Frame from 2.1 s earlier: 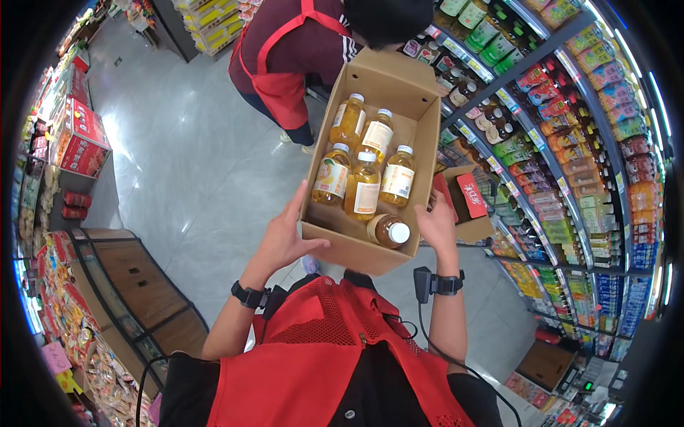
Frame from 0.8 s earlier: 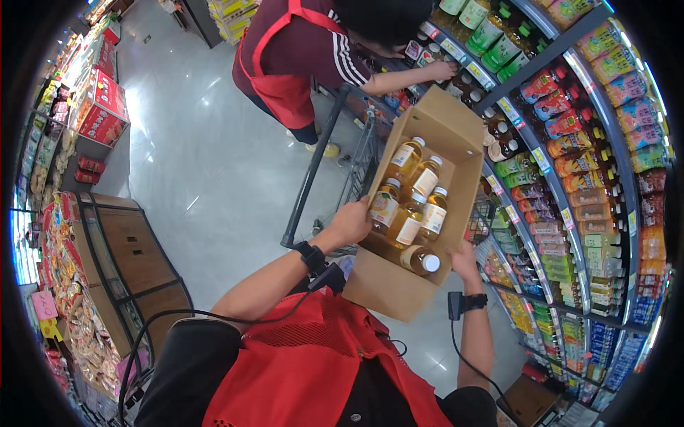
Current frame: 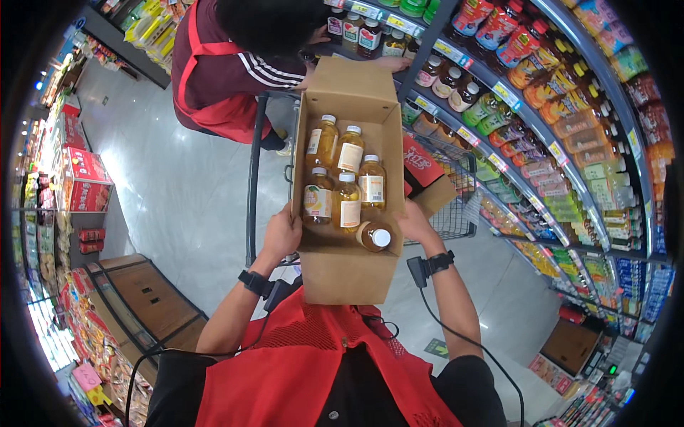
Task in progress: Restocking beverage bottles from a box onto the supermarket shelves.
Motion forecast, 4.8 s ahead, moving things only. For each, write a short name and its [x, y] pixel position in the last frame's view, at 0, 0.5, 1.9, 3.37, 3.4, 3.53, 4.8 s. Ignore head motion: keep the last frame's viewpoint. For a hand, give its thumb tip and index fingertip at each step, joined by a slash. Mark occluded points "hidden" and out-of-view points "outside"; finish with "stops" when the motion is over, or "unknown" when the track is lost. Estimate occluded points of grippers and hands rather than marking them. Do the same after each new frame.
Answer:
open brown cardboard box: [347, 179] [365, 182] [360, 197] [372, 218] [373, 219] [370, 218] [388, 260]
left hand: [298, 216]/[301, 204] [319, 204]/[321, 194] [325, 244]/[323, 237] [353, 243]/[349, 242] [353, 243]/[349, 243] [349, 245]/[342, 245] [354, 278]/[349, 271]
right hand: [397, 212]/[392, 200] [408, 210]/[404, 200] [403, 234]/[411, 210] [426, 253]/[427, 229] [424, 254]/[427, 229] [420, 257]/[426, 230] [421, 307]/[433, 287]

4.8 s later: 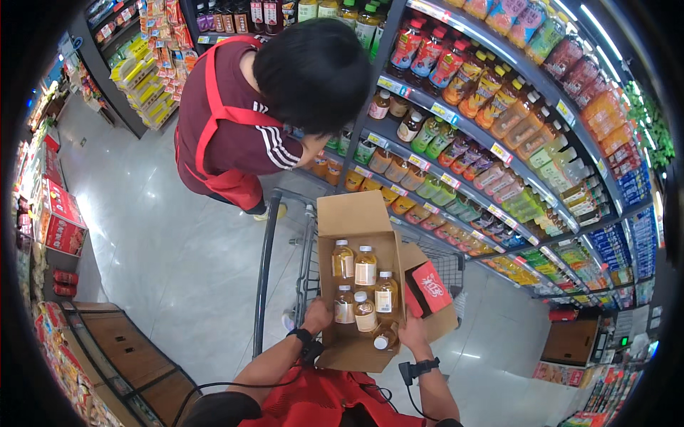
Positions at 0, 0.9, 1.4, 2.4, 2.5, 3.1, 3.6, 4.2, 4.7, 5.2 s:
open brown cardboard box: [360, 286] [351, 302] [358, 300] [360, 310] [358, 310] [359, 313] [359, 310] [439, 290] stops
red iced tea carton: [429, 294] [422, 312] [442, 317] stops
grey shopping cart: [353, 283] [353, 283] [353, 283] [353, 283] [353, 283] [353, 283] [353, 283] [353, 283] [353, 283] [353, 303]
left hand: [329, 309]/[324, 304] [319, 314]/[314, 309] [319, 317]/[316, 308] [337, 320]/[325, 298] [335, 321]/[325, 298] [328, 319]/[321, 309] [327, 313]/[322, 310] [385, 331]/[384, 318] [246, 312]/[232, 294] [269, 333]/[262, 340]
right hand: [402, 325]/[409, 303] [430, 319]/[440, 310] [459, 329]/[465, 326] [390, 316]/[409, 307] [393, 310]/[408, 303] [409, 321]/[411, 321] [393, 323]/[400, 316] [386, 322]/[380, 312] [394, 371]/[379, 367] [415, 349]/[414, 347]

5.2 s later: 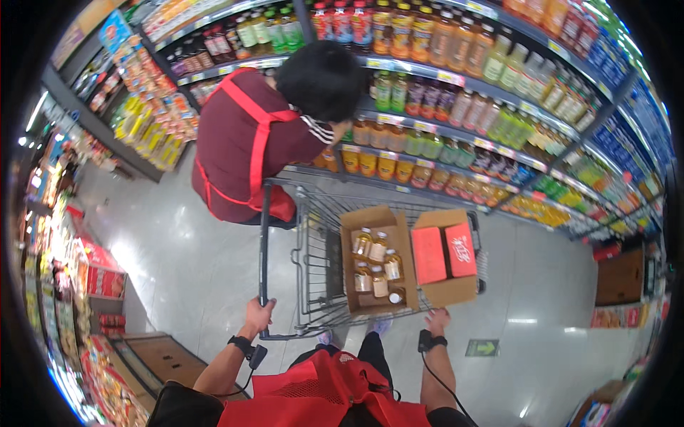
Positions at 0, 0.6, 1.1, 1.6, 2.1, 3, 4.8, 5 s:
grey shopping cart: [353, 262] [395, 273] [431, 252] [435, 226] [437, 215] [431, 225] [438, 228] [438, 228]
yellow fruit tea bottle: [392, 266] [392, 266] [392, 266] [392, 266] [392, 266] [455, 242] [500, 231] [502, 228]
left hand: [272, 298]/[269, 306] [324, 299]/[318, 307] [368, 265]/[359, 271] [378, 239]/[370, 247] [386, 227]/[380, 232] [365, 266]/[357, 274] [371, 267]/[367, 270] [372, 267]/[368, 270]
right hand: [438, 306]/[438, 306] [466, 325]/[472, 323] [492, 312]/[487, 313] [490, 295]/[492, 294] [459, 301]/[461, 298] [445, 243]/[452, 241] [519, 227]/[497, 223] [524, 224]/[499, 219]

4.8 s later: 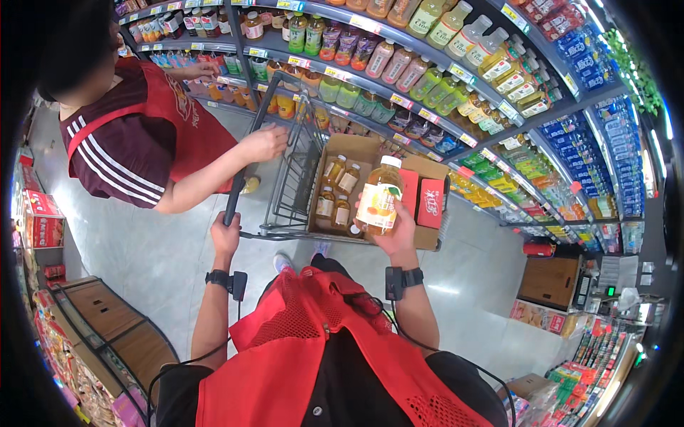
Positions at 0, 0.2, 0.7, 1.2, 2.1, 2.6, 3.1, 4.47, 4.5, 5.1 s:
yellow fruit tea bottle: [379, 197] [380, 195] [382, 187] [380, 184] [377, 179] [374, 179] [342, 169] [250, 95] [249, 86] [272, 34]
left hand: [237, 214]/[235, 217] [237, 215]/[236, 217] [237, 216]/[236, 218] [237, 215]/[235, 218] [238, 218]/[233, 219] [242, 220]/[238, 222] [243, 221]/[239, 221] [262, 120]/[251, 101] [261, 104]/[249, 87] [279, 42]/[267, 31]
right hand: [398, 199]/[374, 188] [401, 196]/[376, 184] [412, 188]/[378, 173] unknown

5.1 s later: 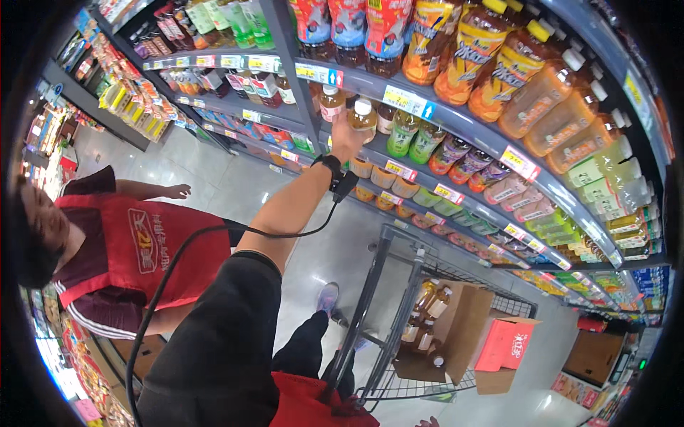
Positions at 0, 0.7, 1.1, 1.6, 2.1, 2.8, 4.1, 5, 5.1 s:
yellow fruit tea bottle: [362, 121] [366, 103] stops
yellow fruit tea bottle: [424, 335] [424, 335] [424, 335] [424, 335] [429, 335] [422, 317] [377, 126] stops
left hand: [371, 132]/[353, 111] [371, 113]/[356, 93] [382, 143]/[382, 123] [355, 113]/[359, 109] [356, 147]/[366, 138] [407, 339]/[432, 289] [380, 146]/[365, 119] [349, 120]/[342, 101] [349, 120]/[342, 101]
right hand: [426, 424]/[432, 417] [414, 421]/[416, 418] [426, 409]/[421, 406] [445, 372]/[447, 367] [419, 322]/[428, 318] [410, 333]/[443, 309] [407, 350]/[412, 346] [414, 357]/[417, 354] [414, 357]/[417, 354]

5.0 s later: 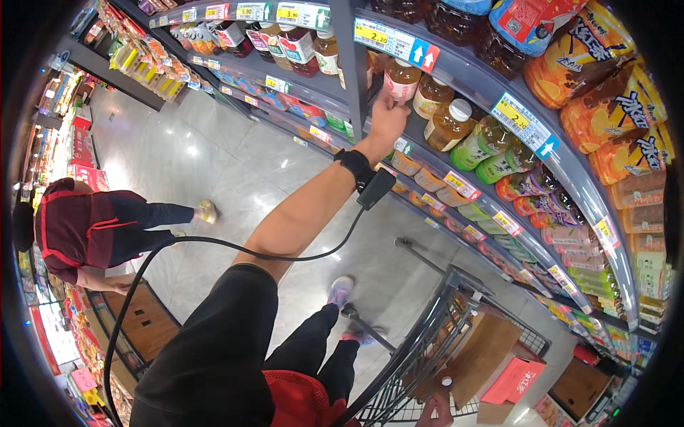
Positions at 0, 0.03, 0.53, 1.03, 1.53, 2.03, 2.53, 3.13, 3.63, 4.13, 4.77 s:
yellow fruit tea bottle: hidden hidden hidden [425, 328] [447, 351] [440, 424] [393, 186] [394, 153] [411, 138] [411, 107] [405, 99]
dark tea bottle with yellow label: [327, 53] [327, 53] [327, 53] [327, 53] [327, 53] [327, 53] [327, 53] [340, 58] [350, 63] stops
left hand: [407, 108]/[401, 81] [408, 109]/[401, 81] [371, 174]/[376, 154] [398, 346]/[405, 316] [417, 350]/[422, 316] [293, 241]/[295, 224] [338, 100]/[331, 82] [353, 93]/[339, 84] [353, 93]/[342, 85] [303, 128]/[306, 124] [280, 191]/[284, 187]
right hand: [433, 400]/[436, 395] [433, 401]/[435, 395] [435, 400]/[440, 394] [422, 330]/[434, 323] [441, 353]/[455, 351] [424, 418]/outside [367, 199]/[424, 191] [372, 164]/[432, 163] [388, 145]/[446, 142] [396, 109]/[441, 109] [401, 109]/[439, 101]

